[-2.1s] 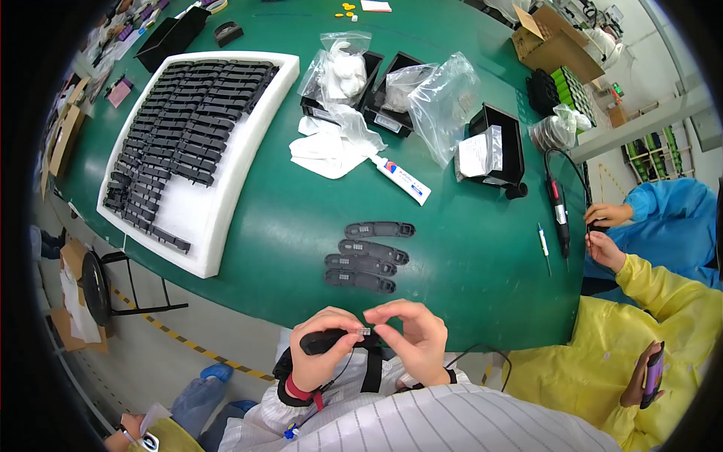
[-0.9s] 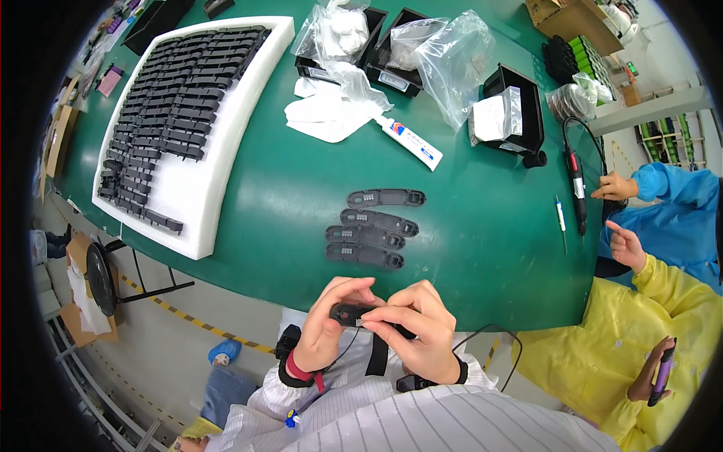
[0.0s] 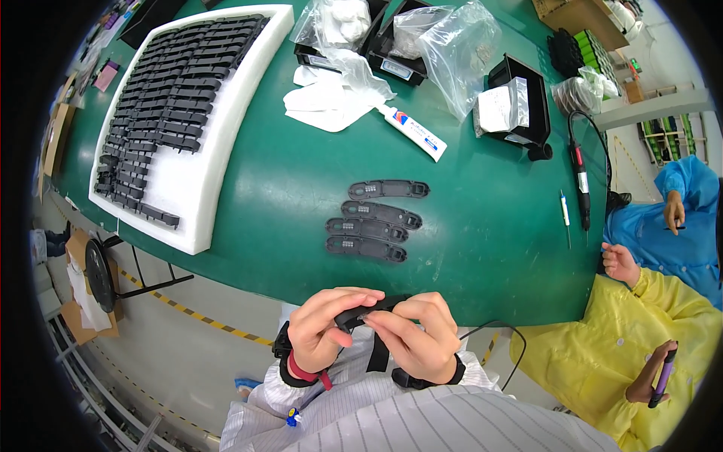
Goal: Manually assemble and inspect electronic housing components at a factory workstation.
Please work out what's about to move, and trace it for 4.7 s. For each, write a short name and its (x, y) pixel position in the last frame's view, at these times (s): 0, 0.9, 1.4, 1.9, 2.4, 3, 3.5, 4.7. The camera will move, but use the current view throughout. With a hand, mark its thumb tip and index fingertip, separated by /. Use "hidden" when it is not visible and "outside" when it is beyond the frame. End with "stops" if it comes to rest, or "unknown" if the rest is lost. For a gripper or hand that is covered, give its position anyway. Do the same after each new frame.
black plastic housing cover: (373, 308) (375, 300) (373, 300) (373, 296) (368, 290) (385, 348) (389, 359) (382, 338)
left hand: (348, 353)/(362, 292) (350, 338)/(362, 286) (354, 330)/(357, 287) (355, 318)/(356, 282) (334, 296)/(341, 263) (364, 358)/(361, 367) (364, 367)/(359, 381) (346, 332)/(351, 347)
right hand: (369, 323)/(374, 313) (373, 312)/(384, 304) (373, 302)/(388, 285) (370, 298)/(380, 277) (364, 298)/(372, 272) (389, 353)/(398, 358) (392, 370)/(402, 376) (375, 349)/(384, 346)

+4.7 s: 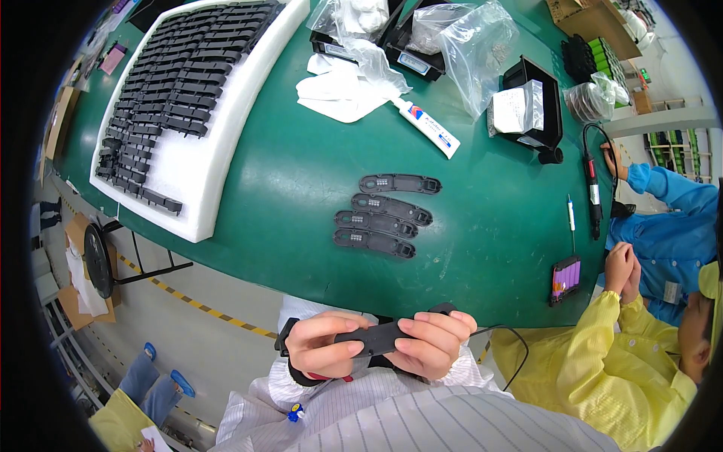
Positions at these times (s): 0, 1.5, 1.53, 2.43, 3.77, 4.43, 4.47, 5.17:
black plastic housing cover: (389, 336) (379, 291) (379, 291) (376, 293) (380, 305) (386, 294) (386, 294) (372, 276)
left hand: (351, 328)/(357, 344) (351, 289)/(357, 274) (352, 289)/(357, 274) (354, 294)/(354, 277) (342, 310)/(348, 308) (352, 310)/(339, 262) (351, 310)/(339, 264) (332, 279)/(327, 257)
right hand: (381, 346)/(391, 344) (376, 290)/(379, 274) (376, 291)/(379, 275) (378, 296)/(379, 278) (384, 324)/(399, 266) (389, 312)/(411, 280) (389, 312)/(411, 280) (394, 291)/(404, 258)

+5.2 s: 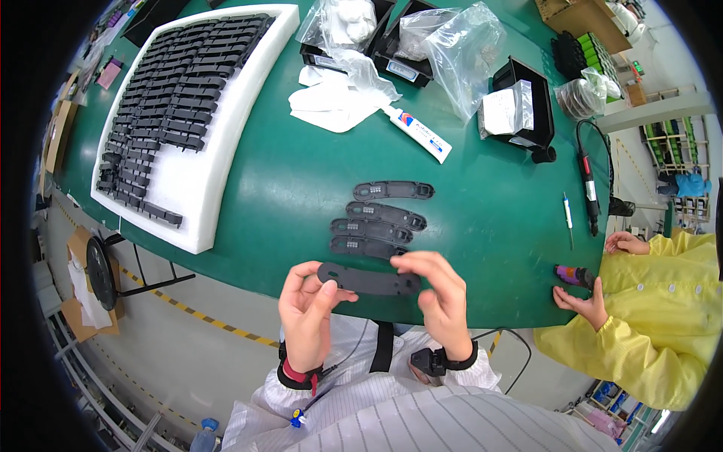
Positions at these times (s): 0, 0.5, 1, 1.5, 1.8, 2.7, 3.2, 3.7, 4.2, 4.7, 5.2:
black plastic housing cover: (369, 281) (358, 275) (372, 298) (372, 302) (374, 303) (366, 271) (350, 253) (341, 265) (354, 270) (358, 273) (360, 273)
left hand: (330, 286)/(325, 264) (321, 278)/(314, 261) (336, 312)/(315, 281) (334, 318)/(316, 288) (330, 311)/(321, 296) (327, 276)/(322, 249) (318, 260)/(309, 232) (315, 264)/(307, 254) (329, 267)/(324, 256) (340, 271)/(332, 257) (342, 280)/(329, 257)
right hand: (392, 296)/(400, 263) (400, 263)/(408, 244) (405, 300)/(405, 280) (403, 313)/(408, 282) (408, 318)/(411, 283) (396, 285)/(397, 256) (389, 269)/(389, 245) (378, 277)/(378, 260) (411, 265)/(413, 250) stops

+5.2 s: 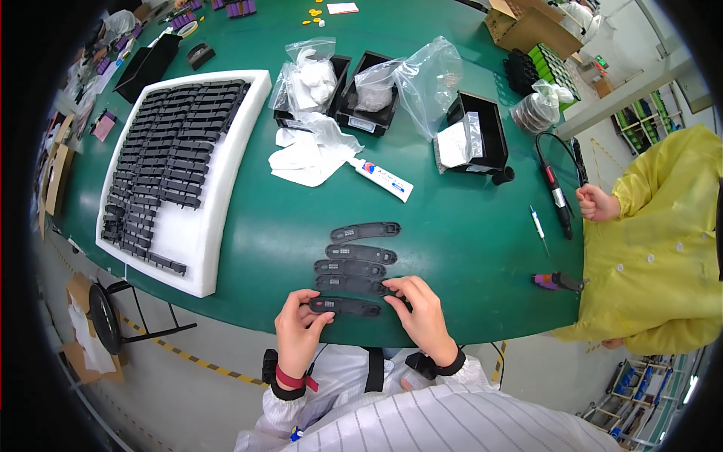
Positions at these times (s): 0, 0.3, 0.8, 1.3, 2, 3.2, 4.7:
clear zip bag of white parts: (308, 81) (308, 81) (308, 81) (308, 81) (308, 81) (297, 84) (274, 270)
crumpled translucent plastic scrap: (331, 133) (331, 133) (331, 133) (331, 133) (331, 133) (331, 133) (327, 109)
left hand: (330, 315)/(316, 295) (331, 317)/(317, 298) (334, 313)/(317, 295) (277, 274)/(274, 270) (315, 275)/(313, 266) (304, 275)/(281, 253) (300, 291)/(267, 255)

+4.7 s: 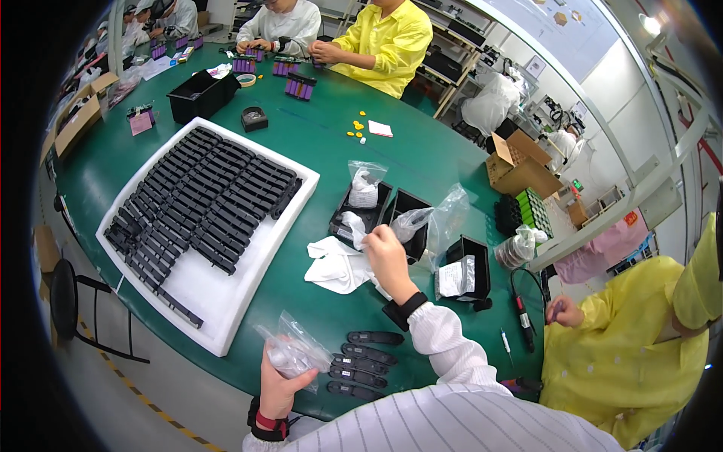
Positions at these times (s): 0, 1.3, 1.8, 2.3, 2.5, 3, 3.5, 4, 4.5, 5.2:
crumpled translucent plastic scrap: (355, 228) (357, 209) (374, 201) (378, 201) (373, 198) (381, 201) (397, 198) (373, 198) (368, 207) (376, 203)
right hand: (365, 250)/(367, 241) (365, 207)/(372, 202) (384, 183)/(389, 190) (377, 186)/(389, 186) (377, 189)/(388, 189) (389, 186)/(396, 188) (388, 185)/(397, 180) (384, 177)/(386, 175) (360, 213)/(360, 193) (369, 205)/(374, 204)

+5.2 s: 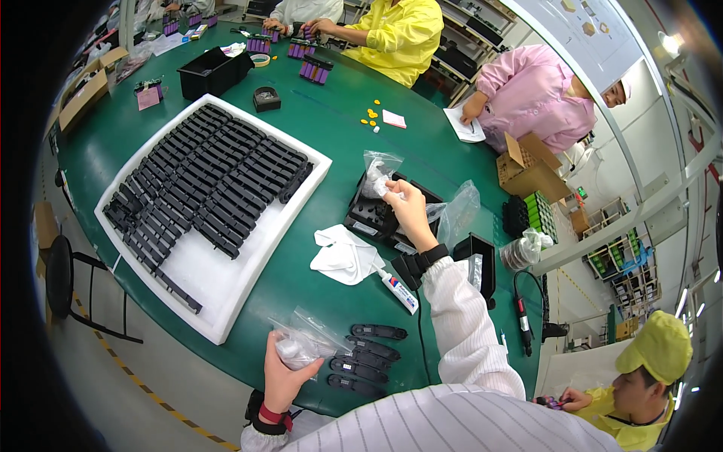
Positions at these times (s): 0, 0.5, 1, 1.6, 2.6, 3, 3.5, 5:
clear zip bag of white parts: (303, 345) (291, 345) (283, 333) (278, 301) (281, 324) (336, 335) (330, 216) (329, 216)
crumpled translucent plastic scrap: (392, 194) (378, 227) (475, 274) (569, 319) hidden hidden hidden hidden
left hand: (321, 362)/(294, 335) (316, 363)/(287, 332) (304, 357)/(271, 321) (277, 340)/(290, 332) (304, 350)/(273, 314) (342, 357)/(317, 319) (308, 328)/(269, 291) (336, 361)/(336, 345)
right hand: (385, 195)/(390, 195) (378, 225)/(369, 217) (409, 233)/(398, 261) (568, 317)/(572, 307) (528, 298)/(529, 289) (360, 356)/(366, 315) (339, 220)/(354, 212) (365, 333)/(363, 326)

